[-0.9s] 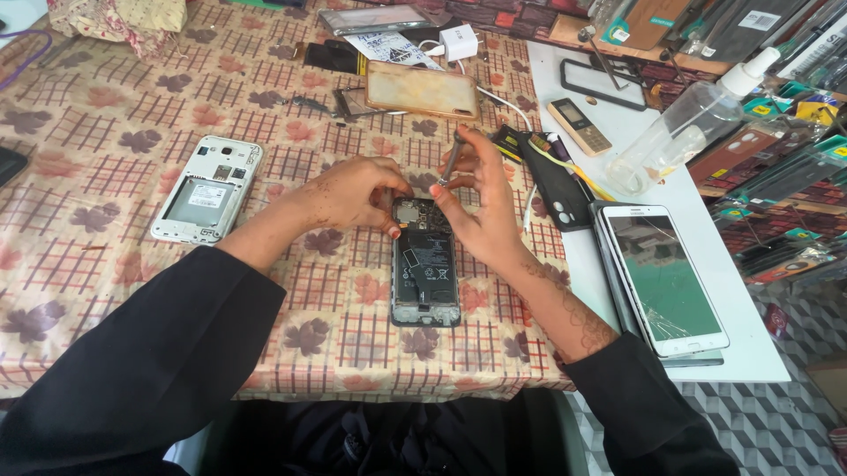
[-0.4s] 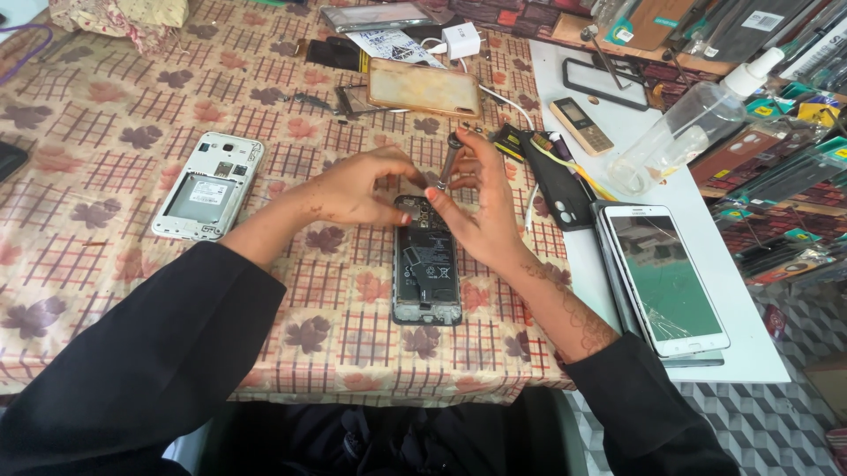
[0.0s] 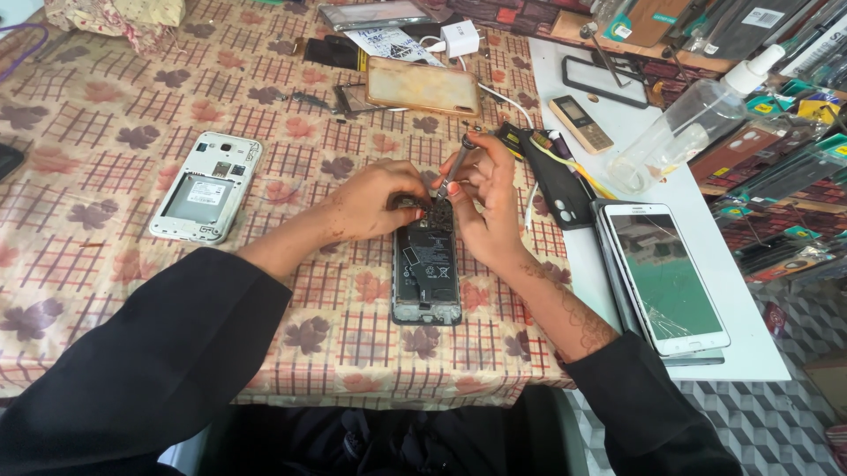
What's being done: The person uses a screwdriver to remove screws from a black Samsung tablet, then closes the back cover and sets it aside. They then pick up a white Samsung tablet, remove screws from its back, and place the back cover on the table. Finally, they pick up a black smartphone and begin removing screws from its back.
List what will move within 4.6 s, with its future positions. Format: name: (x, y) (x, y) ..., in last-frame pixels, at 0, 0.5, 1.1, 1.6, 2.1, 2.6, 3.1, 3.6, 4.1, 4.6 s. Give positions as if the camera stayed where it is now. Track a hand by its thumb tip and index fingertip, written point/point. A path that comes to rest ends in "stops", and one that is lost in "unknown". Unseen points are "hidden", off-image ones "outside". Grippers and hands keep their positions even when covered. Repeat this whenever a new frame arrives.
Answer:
left hand: (416, 218)/(424, 205) (420, 218)/(425, 205) (399, 200)/(400, 195) (318, 179)/(339, 172) (317, 185)/(336, 175) (323, 197)/(329, 181) (326, 200)/(328, 185) (329, 202)/(320, 187) (337, 203)/(320, 198) (367, 226)/(372, 221)

